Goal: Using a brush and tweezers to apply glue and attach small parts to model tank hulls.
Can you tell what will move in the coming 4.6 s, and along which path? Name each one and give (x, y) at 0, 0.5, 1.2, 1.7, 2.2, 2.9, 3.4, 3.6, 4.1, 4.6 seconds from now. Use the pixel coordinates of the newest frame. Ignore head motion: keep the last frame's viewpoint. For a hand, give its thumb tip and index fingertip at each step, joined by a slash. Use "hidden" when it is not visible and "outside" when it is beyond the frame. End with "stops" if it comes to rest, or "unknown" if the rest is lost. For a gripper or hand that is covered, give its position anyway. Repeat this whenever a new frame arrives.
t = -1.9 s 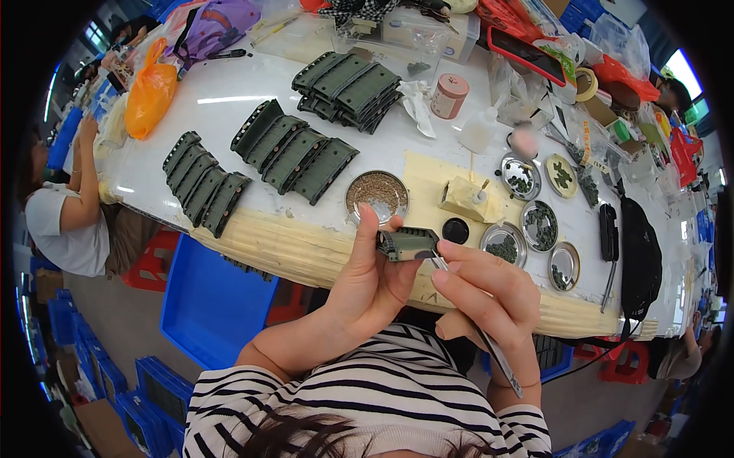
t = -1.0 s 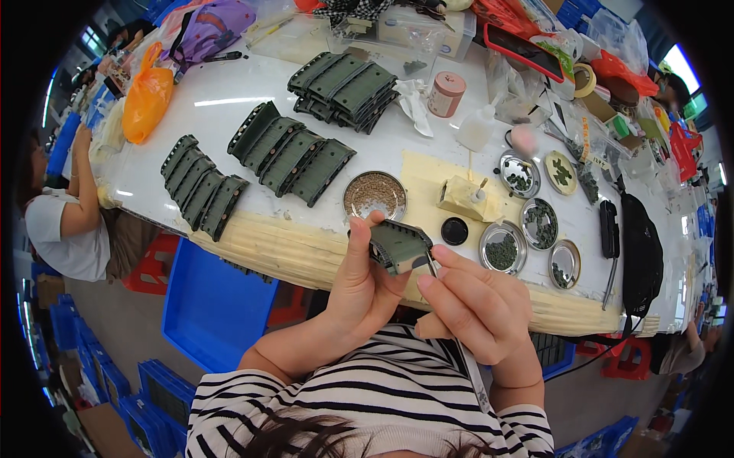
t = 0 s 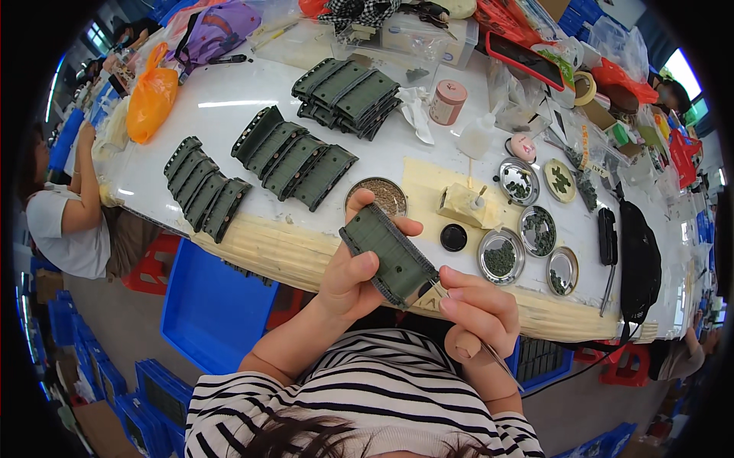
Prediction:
green model tank hull: (389, 254) (392, 257) (392, 255) (406, 253) (361, 247) (320, 223) (338, 237) (367, 246) (409, 258) (411, 260)
metal tweezers: (478, 337) (478, 337) (475, 336) (489, 321) (504, 294) (425, 228) (434, 229) (463, 256) (479, 276) (484, 278)
left hand: (369, 260)/(366, 191) (375, 261)/(365, 195) (372, 256)/(370, 193) (358, 219)/(419, 233) (319, 223)/(356, 192) (325, 219)/(313, 183) (326, 220)/(336, 214) (361, 231)/(376, 241) (400, 234)/(418, 253) (398, 239)/(423, 251)
right hand: (434, 349)/(443, 302) (444, 329)/(444, 297) (440, 331)/(445, 296) (450, 348)/(447, 281) (453, 289)/(457, 258) (394, 224)/(400, 219) (398, 218)/(400, 215) (417, 246)/(411, 235) (438, 268)/(431, 250) (448, 264)/(438, 250)

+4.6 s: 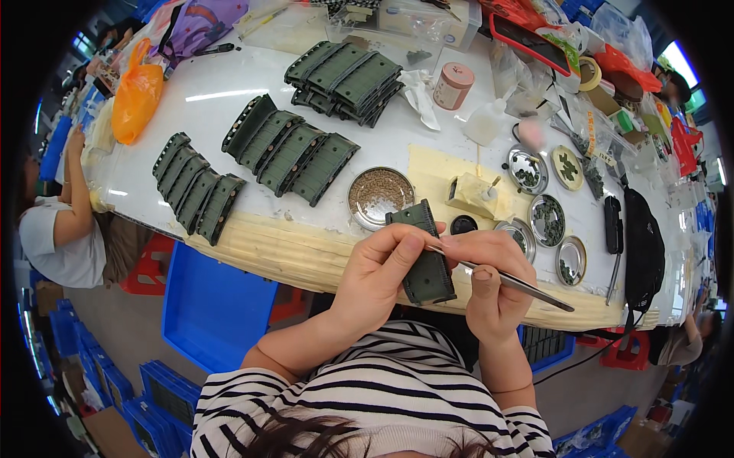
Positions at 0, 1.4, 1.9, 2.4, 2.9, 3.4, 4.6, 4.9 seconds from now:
green model tank hull: (422, 256) (386, 230) (397, 231) (401, 232) (401, 231) (401, 232) (413, 219) (415, 219)
metal tweezers: (501, 276) (510, 250) (525, 317) (502, 306) (501, 302) (495, 312) (512, 347) (511, 346)
left hand: (408, 235)/(434, 246) (383, 235)/(388, 187) (382, 220)/(401, 195) (395, 225)/(405, 198) (394, 224)/(404, 198) (396, 226)/(403, 199) (352, 192)/(419, 210) (355, 192)/(421, 210)
right hand: (463, 262)/(453, 248) (483, 232)/(480, 231) (486, 301)/(472, 288) (464, 289)/(450, 275) (461, 285)/(451, 273) (452, 293)/(445, 277) (471, 323)/(472, 319) (468, 323)/(470, 320)

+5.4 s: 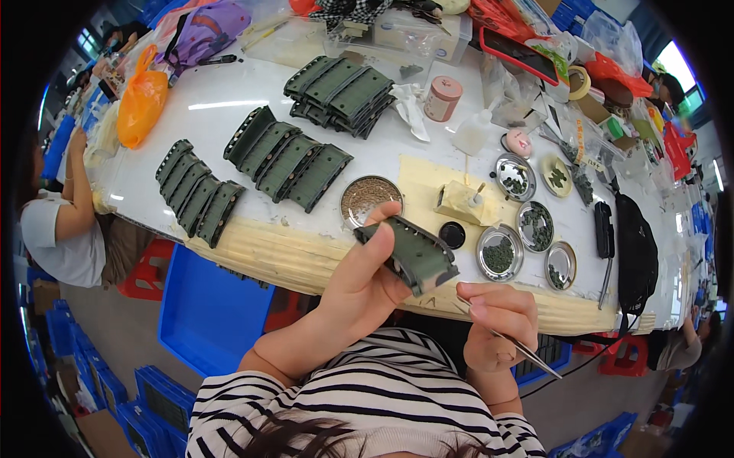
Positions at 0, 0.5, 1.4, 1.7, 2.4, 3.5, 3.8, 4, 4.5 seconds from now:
green model tank hull: (411, 252) (426, 289) (413, 271) (433, 275) (432, 290) (424, 278) stops
metal tweezers: (509, 339) (574, 257) (575, 272) (510, 333) (493, 345) (493, 337) (496, 334) (498, 334) (509, 334)
left hand: (352, 218)/(399, 205) (412, 290)/(426, 253) (415, 286)/(432, 242) (426, 278)/(444, 284) (431, 276)/(422, 309) (430, 297)/(439, 263) stops
right hand: (488, 332)/(472, 309) (556, 237)/(547, 237) (556, 251)/(543, 246) (459, 330)/(467, 296) (449, 337)/(451, 322) (449, 313)/(460, 288) (451, 317)/(460, 291) (452, 318)/(461, 292) (461, 327)/(477, 290)

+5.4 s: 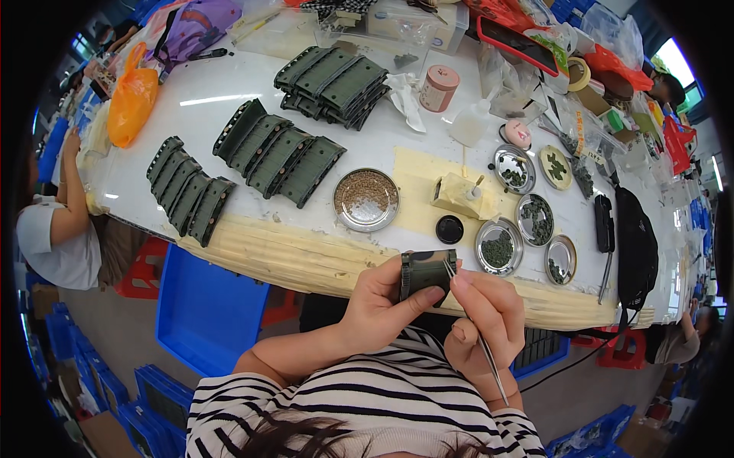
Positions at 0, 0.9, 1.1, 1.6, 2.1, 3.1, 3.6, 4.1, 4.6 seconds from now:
green model tank hull: (427, 275) (425, 279) (424, 280) (424, 281) (421, 274) (424, 296) (425, 316) stops
metal tweezers: (478, 334) (482, 337) (484, 338) (480, 341) (503, 323) (526, 291) stops
left hand: (435, 295)/(443, 257) (434, 297)/(443, 264) (433, 298)/(445, 264) (435, 299)/(440, 267) (429, 289)/(441, 258) (432, 309)/(446, 282) (430, 331)/(449, 313) stops
right hand: (433, 323)/(455, 280) (443, 317)/(454, 281) (445, 316)/(452, 283) (446, 313)/(454, 283) (466, 309)/(472, 277) (496, 313)/(493, 285) (495, 330)/(486, 306) (494, 327)/(484, 304) (492, 325)/(485, 300)

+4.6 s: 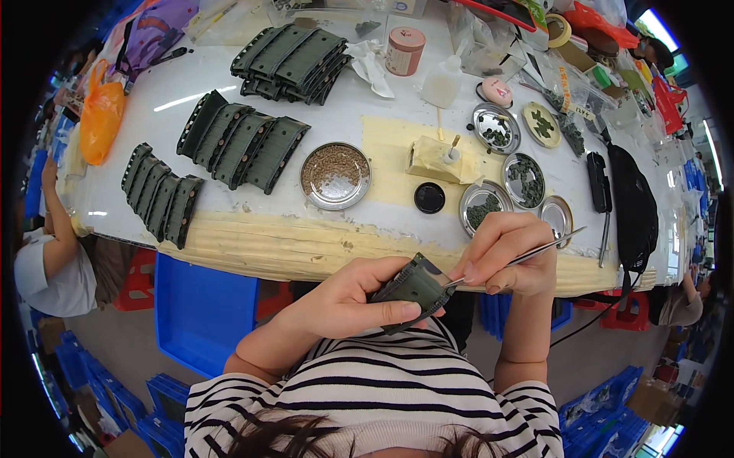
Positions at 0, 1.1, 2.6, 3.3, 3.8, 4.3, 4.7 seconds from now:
green model tank hull: (412, 292) (416, 301) (400, 253) (398, 276) (409, 305) stops
metal tweezers: (515, 260) (513, 245) (511, 265) (523, 275) (514, 269) (509, 269) (508, 269)
left hand: (418, 310)/(441, 286) (419, 322)/(439, 303) (408, 271)/(420, 230) (404, 296)/(429, 262) (415, 328)/(434, 305) (415, 326)/(434, 311) (414, 333)/(435, 310)
right hand: (484, 301)/(473, 274) (506, 277)/(481, 263) (462, 260)/(458, 232) (482, 309)/(470, 272) (497, 316)/(480, 297) (489, 313)/(473, 299) (490, 316)/(474, 305)

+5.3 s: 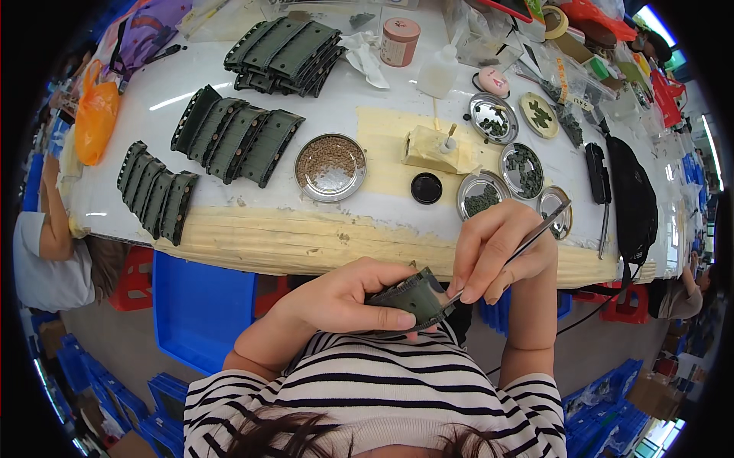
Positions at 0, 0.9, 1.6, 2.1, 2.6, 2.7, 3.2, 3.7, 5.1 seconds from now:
green model tank hull: (408, 301) (385, 229) (378, 258) (382, 260) (383, 249) (386, 247) (398, 262) (413, 270) (413, 240)
metal tweezers: (508, 258) (529, 255) (505, 278) (502, 281) (598, 240) (594, 224) (575, 221) (600, 227) (482, 301)
left hand: (413, 323)/(436, 309) (398, 248)/(409, 213) (367, 236)/(421, 210) (381, 249)/(421, 217) (383, 241)/(407, 213) (386, 240)/(406, 213) (403, 255)/(409, 206) (414, 256)/(432, 267) (418, 256)/(408, 181)
right hand: (492, 306)/(472, 292) (511, 288)/(481, 250) (444, 299)/(450, 242) (442, 295)/(441, 248) (566, 218)/(563, 210) (567, 211)/(565, 209) (553, 219)/(552, 212) (564, 217)/(561, 209) (425, 297)/(433, 254)

